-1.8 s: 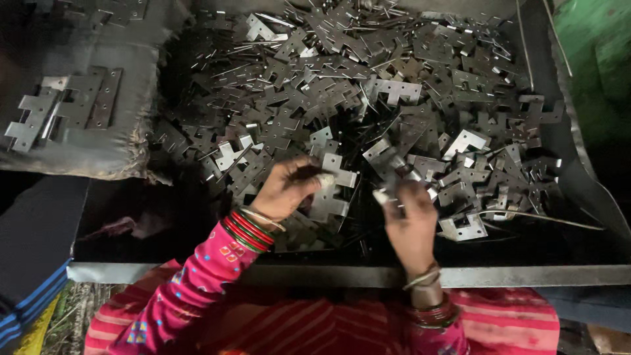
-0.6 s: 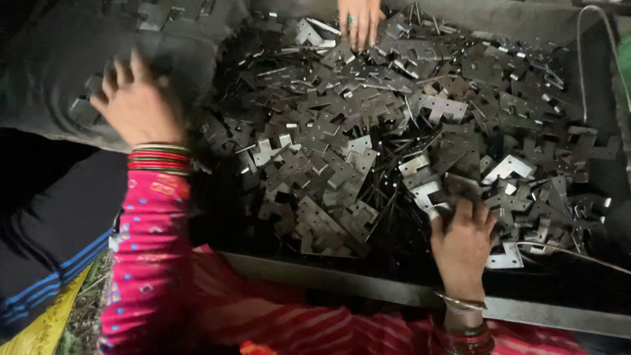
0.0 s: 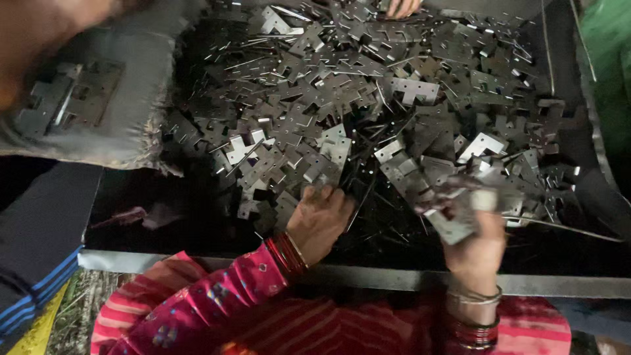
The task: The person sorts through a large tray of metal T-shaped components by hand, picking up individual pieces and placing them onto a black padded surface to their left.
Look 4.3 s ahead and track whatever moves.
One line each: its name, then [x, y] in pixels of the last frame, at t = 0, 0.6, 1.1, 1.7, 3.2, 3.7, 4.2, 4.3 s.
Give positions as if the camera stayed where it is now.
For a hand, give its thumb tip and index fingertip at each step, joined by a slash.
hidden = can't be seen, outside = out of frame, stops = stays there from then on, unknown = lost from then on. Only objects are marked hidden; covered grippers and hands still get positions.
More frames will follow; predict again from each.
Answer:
notched steel hinge leaf: [454, 211] [457, 204] [379, 214] [134, 41] hidden hidden hidden hidden
notched steel hinge leaf: [320, 176] [340, 188] [362, 211] [119, 46] hidden hidden hidden hidden
notched steel hinge leaf: hidden hidden hidden hidden [327, 147] [333, 163] [349, 177] [268, 120]
notched steel hinge leaf: hidden hidden hidden hidden [386, 198] [445, 211] [368, 190] [282, 109]
left hand: [331, 225]/[343, 207] [354, 216]/[351, 179] [376, 230]/[359, 184] [123, 74]/[106, 44] [321, 185]/[335, 166] [301, 146]/[302, 117] [339, 200]/[338, 176] [268, 145]/[261, 122]
right hand: [506, 200]/[469, 182] [444, 199]/[448, 191] [402, 201]/[380, 195] [401, 198]/[425, 182] [378, 210]/[390, 195] [455, 194]/[435, 185] [372, 212]/[376, 185] [379, 204]/[403, 173]

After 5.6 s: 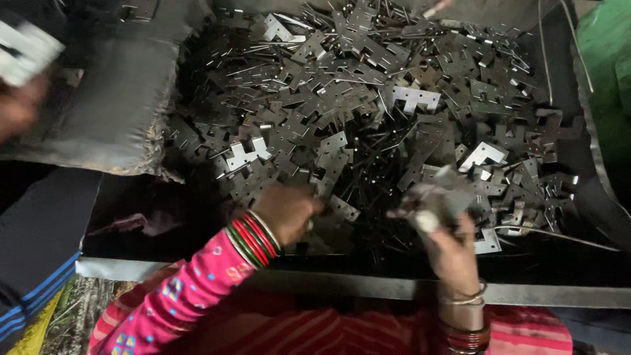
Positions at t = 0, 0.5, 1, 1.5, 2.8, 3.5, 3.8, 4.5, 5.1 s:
notched steel hinge leaf: [444, 197] [387, 214] [436, 215] [410, 218] [101, 68] [107, 88] [107, 88] [107, 88] hidden
notched steel hinge leaf: hidden [328, 197] [339, 210] [339, 188] [78, 74] [86, 95] [86, 95] hidden hidden
notched steel hinge leaf: hidden hidden hidden hidden [460, 208] [461, 220] [371, 221] [387, 209] [306, 122]
notched steel hinge leaf: hidden hidden hidden hidden hidden [332, 162] [326, 166] [367, 210] [287, 131]
left hand: [298, 216]/[314, 209] [315, 182]/[314, 174] [306, 200]/[322, 184] [353, 201]/[350, 165] [106, 86]/[94, 59] [346, 205]/[356, 172] [312, 159]/[316, 136] [373, 226]/[366, 194] [284, 156]/[292, 127]
right hand: [423, 217]/[421, 189] [375, 227]/[377, 211] [453, 195]/[438, 188] [402, 208]/[398, 192] [444, 193]/[456, 187] [469, 210]/[460, 192] [372, 232]/[377, 218] [415, 208]/[399, 192] [441, 196]/[445, 194]

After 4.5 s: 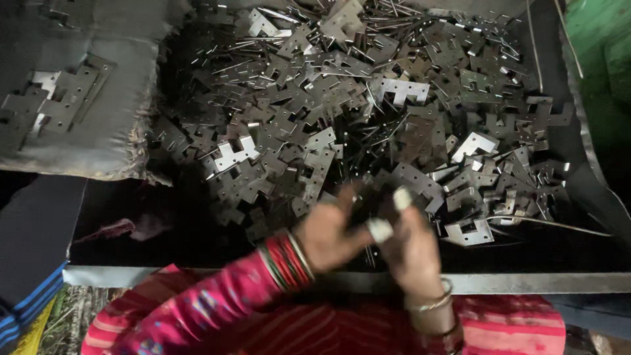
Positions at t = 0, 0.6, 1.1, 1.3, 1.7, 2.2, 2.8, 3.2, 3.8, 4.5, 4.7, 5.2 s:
notched steel hinge leaf: [380, 205] [296, 121] [50, 30] hidden hidden hidden hidden hidden hidden hidden hidden hidden
notched steel hinge leaf: [360, 207] [277, 130] [33, 31] hidden hidden hidden hidden hidden hidden hidden hidden hidden
notched steel hinge leaf: hidden [416, 187] [417, 193] [394, 184] [470, 217] [373, 220] [413, 204] [363, 184] [93, 1] [98, 56] stops
notched steel hinge leaf: hidden hidden hidden hidden [328, 205] [335, 179] [351, 185] [344, 200] [72, 3] hidden hidden hidden
notched steel hinge leaf: hidden hidden hidden hidden hidden hidden hidden hidden [443, 189] [498, 206] [468, 208] [415, 217]
notched steel hinge leaf: hidden hidden hidden hidden hidden hidden hidden hidden hidden hidden [312, 166] [326, 164]
left hand: [366, 223]/[358, 191] [275, 156]/[282, 126] [31, 38]/[31, 39] [58, 37]/[40, 18] [324, 209]/[318, 208] [328, 179]/[332, 159] [364, 211]/[355, 176] [338, 197]/[342, 177] [93, 29]/[90, 25] [313, 216]/[308, 212] [330, 196]/[319, 167] [312, 174]/[310, 171]
right hand: [407, 204]/[391, 189] [432, 191]/[437, 189] [434, 194]/[438, 180] [401, 213]/[410, 178] [493, 201]/[487, 195] [368, 235]/[373, 219] [418, 203]/[415, 186] [406, 205]/[427, 182] [411, 205]/[429, 186] [498, 212]/[500, 196] [469, 206]/[463, 189] [389, 229]/[391, 212]

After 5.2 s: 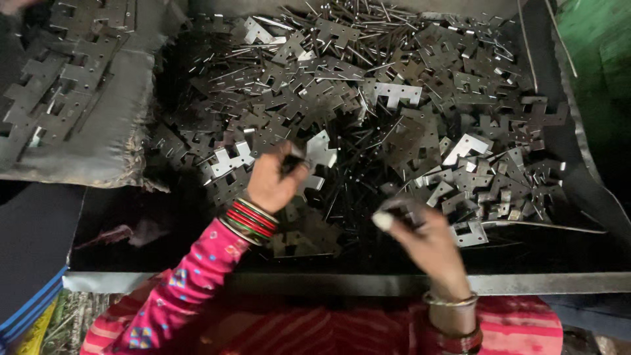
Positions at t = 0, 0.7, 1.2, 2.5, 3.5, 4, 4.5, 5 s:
notched steel hinge leaf: [404, 209] [404, 205] [431, 205] outside hidden hidden hidden hidden
notched steel hinge leaf: [315, 160] [341, 200] [340, 208] [336, 210] [341, 203] [347, 218] [334, 199] [318, 197]
notched steel hinge leaf: hidden hidden hidden hidden [469, 219] [363, 222] [346, 195] [331, 193]
left hand: [302, 169]/[301, 167] [339, 200]/[338, 186] [332, 200]/[340, 195] [337, 215]/[333, 208] [335, 207]/[334, 192] [340, 214]/[352, 194] [333, 200]/[323, 172] [318, 206]/[332, 182]
right hand: [379, 222]/[380, 205] [416, 190]/[394, 175] [464, 185]/[419, 175] outside [483, 219]/[489, 210] [366, 193]/[380, 179] [453, 211]/[484, 194] [450, 233]/[455, 209]

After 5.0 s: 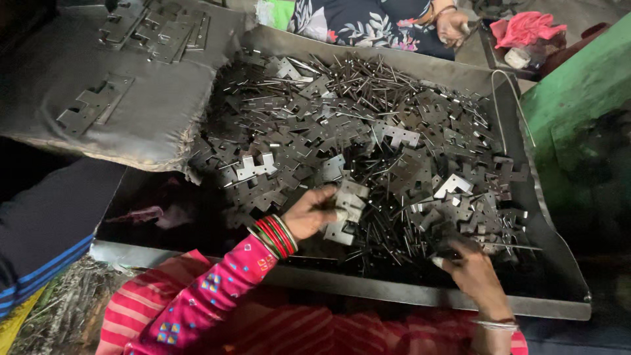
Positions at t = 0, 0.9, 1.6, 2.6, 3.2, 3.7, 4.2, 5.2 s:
notched steel hinge leaf: [343, 212] [160, 71] [196, 119] hidden hidden hidden hidden hidden
notched steel hinge leaf: [449, 247] [417, 231] [486, 243] [450, 241] [405, 237] [390, 232] [408, 232] [400, 228]
notched steel hinge leaf: hidden hidden hidden [356, 207] [330, 213] [365, 234] [346, 214] [172, 84]
left hand: [342, 220]/[354, 201] [162, 84]/[160, 69] [325, 234]/[334, 215] [342, 226]/[345, 206] [332, 207]/[336, 193] [367, 250]/[366, 228] [340, 219]/[338, 194] [169, 99]/[168, 95]
right hand: [441, 261]/[446, 242] [426, 232]/[430, 216] [519, 227]/[484, 210] [466, 219]/[451, 216] [400, 226]/[390, 212] [380, 238]/[380, 230] [397, 232]/[392, 219] [385, 233]/[385, 222]

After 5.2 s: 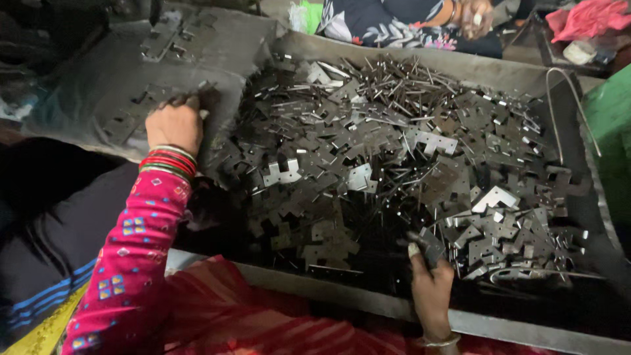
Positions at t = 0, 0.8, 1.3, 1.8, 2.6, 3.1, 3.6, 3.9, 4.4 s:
notched steel hinge leaf: [429, 247] [455, 254] [389, 275] [396, 266] [492, 284] [440, 270] [390, 252] [364, 269] [368, 277]
notched steel hinge leaf: hidden hidden [335, 207] [339, 200] [344, 230] [364, 251] [372, 254] [353, 274] [359, 282]
left hand: [192, 112]/[191, 108] [316, 214]/[326, 196] [339, 225]/[342, 201] [329, 195]/[330, 180] [331, 234]/[344, 230] [359, 258]/[366, 241] [362, 279]/[371, 251] [347, 290]/[353, 268] [348, 290]/[363, 268]
right hand: [411, 251]/[412, 239] [442, 249]/[437, 241] [380, 292]/[397, 280] [390, 277]/[404, 274] [513, 267]/[501, 265] [418, 263]/[418, 251] [387, 274]/[389, 248] [445, 266]/[468, 243] [447, 279]/[459, 269]

